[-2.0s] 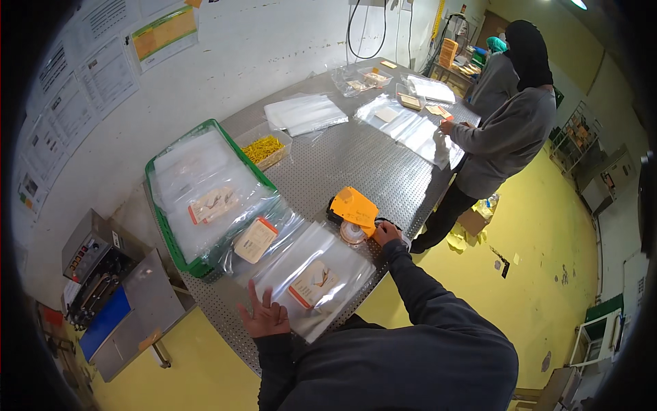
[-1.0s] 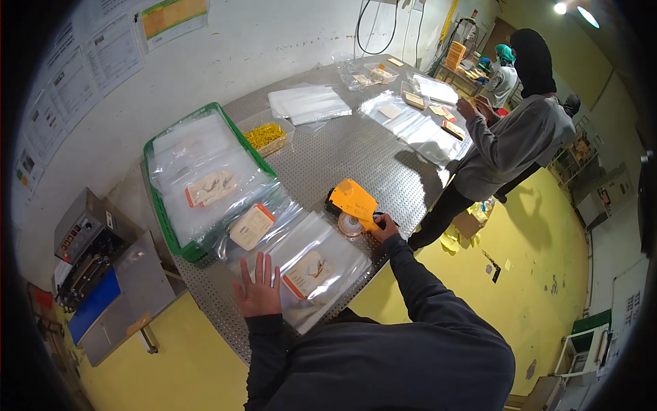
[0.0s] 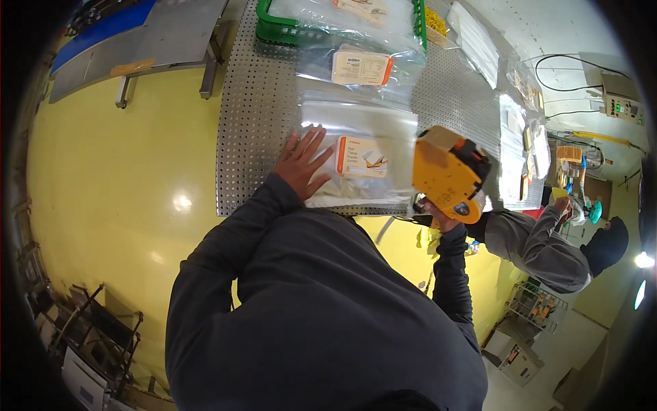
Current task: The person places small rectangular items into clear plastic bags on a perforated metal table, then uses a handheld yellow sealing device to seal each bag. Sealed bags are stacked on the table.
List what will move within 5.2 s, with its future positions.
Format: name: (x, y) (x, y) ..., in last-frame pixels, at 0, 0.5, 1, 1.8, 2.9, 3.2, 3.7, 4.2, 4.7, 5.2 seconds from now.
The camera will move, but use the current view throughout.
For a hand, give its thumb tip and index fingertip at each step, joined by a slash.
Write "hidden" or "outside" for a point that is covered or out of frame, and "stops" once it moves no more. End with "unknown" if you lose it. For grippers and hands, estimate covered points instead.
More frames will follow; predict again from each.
yellow handheld label gun: (449, 175) (411, 186) (399, 182) (459, 203) (461, 164) (456, 184) (454, 190) (406, 189) (390, 182) (461, 180)
clear bag with orange label: (361, 157) (361, 157) (361, 157) (361, 143) (368, 142) (367, 147) (373, 117) (367, 63) stops
left hand: (327, 178)/(333, 147) (330, 183)/(341, 159) (330, 182)/(342, 158) (340, 113)/(340, 110) (324, 190)/(330, 172) (324, 188)/(323, 181) (352, 73)/(345, 75) (328, 190)/(335, 159) (326, 190)/(334, 167) (360, 128)/(357, 125)
right hand: (430, 203)/(435, 193) (424, 206)/(429, 192) (422, 204)/(426, 180) (442, 229)/(448, 212) (455, 195)/(461, 185) (433, 212)/(440, 203) (430, 216)/(435, 208) (420, 213)/(423, 198) (421, 197)/(423, 184) (445, 214)/(448, 196)

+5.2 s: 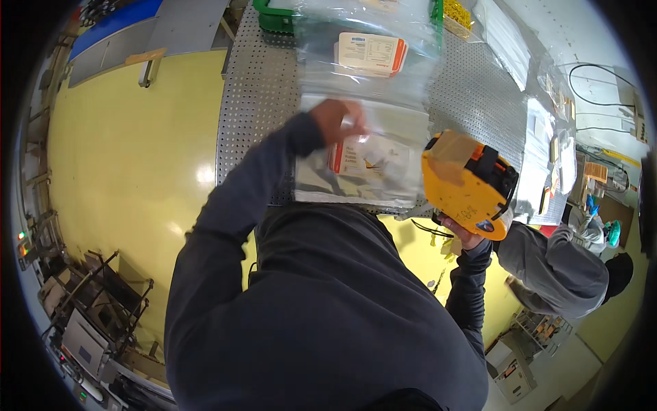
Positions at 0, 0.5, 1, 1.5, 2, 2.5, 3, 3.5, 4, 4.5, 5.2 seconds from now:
yellow handheld label gun: (467, 186) (396, 187) (461, 164) (476, 199) (455, 198) (441, 181) (440, 183) (437, 172) (438, 171) (435, 204) (429, 227)
clear bag with orange label: (361, 142) (365, 110) (365, 110) (365, 110) (387, 69) (370, 54) (370, 54) hidden hidden hidden hidden
clear bag with orange label: hidden (361, 155) (361, 155) (364, 156) (360, 62) (374, 107) (374, 107) (372, 49) (371, 55) (419, 93) (425, 70)
left hand: (358, 122)/(356, 118) (329, 181)/(332, 152) (323, 180)/(333, 162) (335, 150)/(335, 144) (312, 67)/(303, 54) (336, 89)/(319, 61) (337, 87)/(329, 67) (304, 27)/(283, 21) (326, 63)/(295, 44) (381, 73)/(369, 55) (409, 59)/(402, 59)
right hand: (445, 221)/(451, 202) (419, 212)/(425, 198) (460, 201)/(467, 183) (447, 220)/(456, 214) (428, 224)/(441, 211) (420, 213)/(431, 200) (417, 215)/(427, 203) (415, 204)/(427, 189) (418, 195)/(425, 183) (408, 221)/(416, 210) (402, 236)/(404, 228)

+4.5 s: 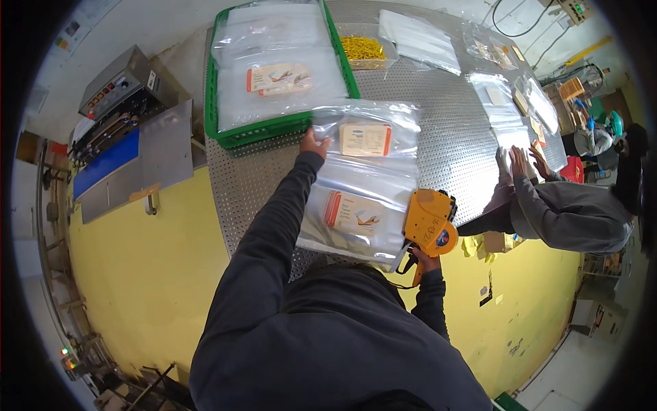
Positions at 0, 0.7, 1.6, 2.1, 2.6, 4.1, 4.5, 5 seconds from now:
yellow handheld label gun: (430, 223) (436, 245) (446, 210) (443, 182) (432, 171) (413, 209) (438, 189) (494, 185)
green crate of plastic bags: (277, 67) (277, 67) (249, 68) (258, 149) stops
clear bag with orange label: (365, 140) (354, 118) stops
clear bag with orange label: (352, 214) (352, 214) (352, 214) (376, 206) (374, 203) (374, 203) (374, 203) (372, 193)
left hand: (330, 140)/(314, 128) (344, 116)/(341, 117) (236, 133)/(252, 138) (328, 208)/(321, 196) (320, 215)/(312, 202) (351, 242)/(352, 220) (350, 240)/(352, 221) (354, 173)/(350, 178)
right hand: (413, 249)/(417, 237) (414, 265)/(414, 257) (431, 238)/(433, 227) (435, 215)/(437, 207) (429, 204)/(431, 191) (440, 223)/(440, 205) (457, 206)/(457, 188) (475, 222)/(472, 208)

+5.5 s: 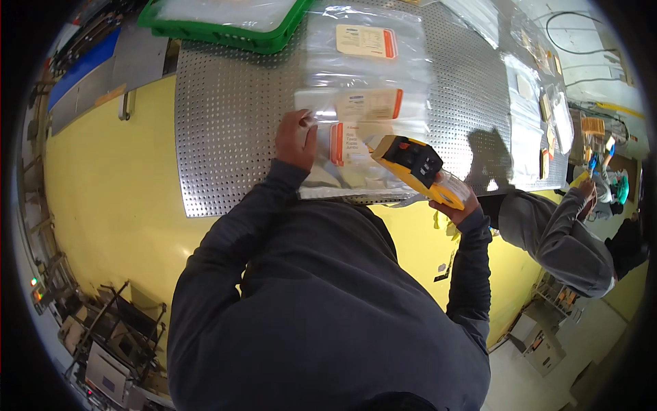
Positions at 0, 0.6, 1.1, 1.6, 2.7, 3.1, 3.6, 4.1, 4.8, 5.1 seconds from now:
yellow handheld label gun: (418, 170) (407, 163) (411, 162) (501, 196) (472, 193) (446, 173) (398, 170) (473, 150) (470, 185) (425, 178)
clear bag with orange label: (370, 105) (371, 61) (368, 101) (368, 101) hidden hidden hidden hidden hidden hidden
clear bag with orange label: (357, 145) (357, 145) (357, 145) (366, 144) (359, 39) (364, 43) (364, 43) (364, 43) (364, 43) hidden
clear bag with orange label: hidden hidden hidden hidden (362, 147) (362, 147) (362, 147) (362, 147) (363, 128) (365, 42)
left hand: (318, 122)/(312, 112) (327, 104)/(310, 74) (327, 173)/(334, 145) (328, 151)/(329, 144) (326, 2)/outside (345, 128)/(348, 101) unknown
right hand: (432, 208)/(437, 185) (433, 191)/(438, 174) (443, 177)/(447, 158) (467, 213)/(472, 202) (443, 215)/(450, 207) (436, 206)/(446, 193) (431, 183)/(434, 169) (472, 184)/(478, 167) (452, 217)/(461, 199) (436, 215)/(444, 196)

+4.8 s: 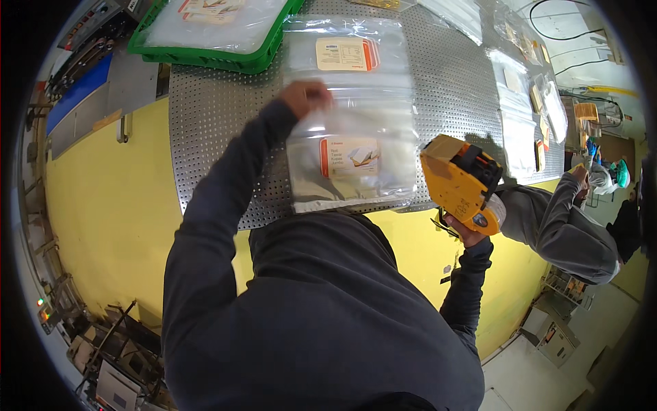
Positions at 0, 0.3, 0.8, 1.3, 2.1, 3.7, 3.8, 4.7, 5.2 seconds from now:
yellow handheld label gun: (462, 185) (415, 183) (385, 178) (483, 170) (457, 184) (460, 151) (456, 147) stops
clear bag with orange label: (350, 139) (345, 53) (345, 53) (345, 53) hidden hidden hidden hidden hidden
clear bag with orange label: hidden (349, 156) (349, 156) (348, 156) (339, 61) (338, 55) (335, 54) (353, 147) (351, 159)
left hand: (320, 100)/(319, 98) (297, 102)/(287, 79) (322, 198)/(327, 166) (318, 189)/(319, 181) (306, 25)/(297, 23) (324, 104)/(319, 73) (319, 72)/(313, 49) (286, 179)/(293, 173) (321, 76)/(321, 54)
right hand: (446, 219)/(454, 200) (430, 218)/(437, 198) (423, 184)/(426, 172) (458, 198)/(464, 187) (433, 211)/(441, 202) (451, 182)/(464, 176) (444, 176)/(458, 170) (440, 161)/(446, 160) (425, 199)/(427, 198)

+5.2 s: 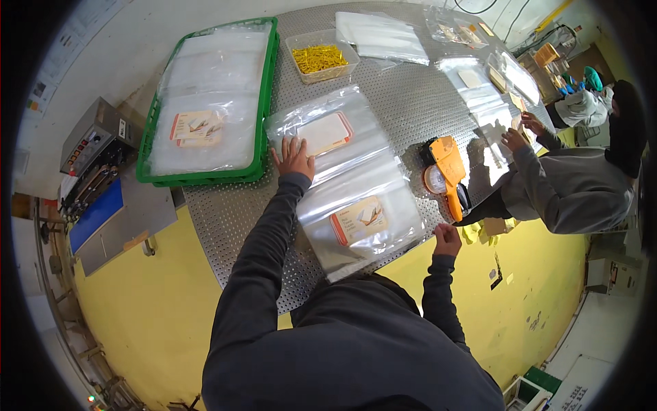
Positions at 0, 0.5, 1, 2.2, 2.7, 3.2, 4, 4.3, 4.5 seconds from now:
clear bag with orange label: (322, 134) (344, 164) (367, 193) (359, 211) (356, 216) (308, 133) (328, 133) stops
left hand: (311, 158)/(303, 140) (333, 223)/(328, 195) (341, 248)/(338, 225) (333, 248)/(333, 235) (318, 205)/(315, 204) (284, 115)/(265, 110) (401, 188)/(400, 171) (403, 199)/(398, 183) (400, 201)/(397, 183)
right hand: (437, 228)/(439, 225) (445, 248)/(447, 246) unknown

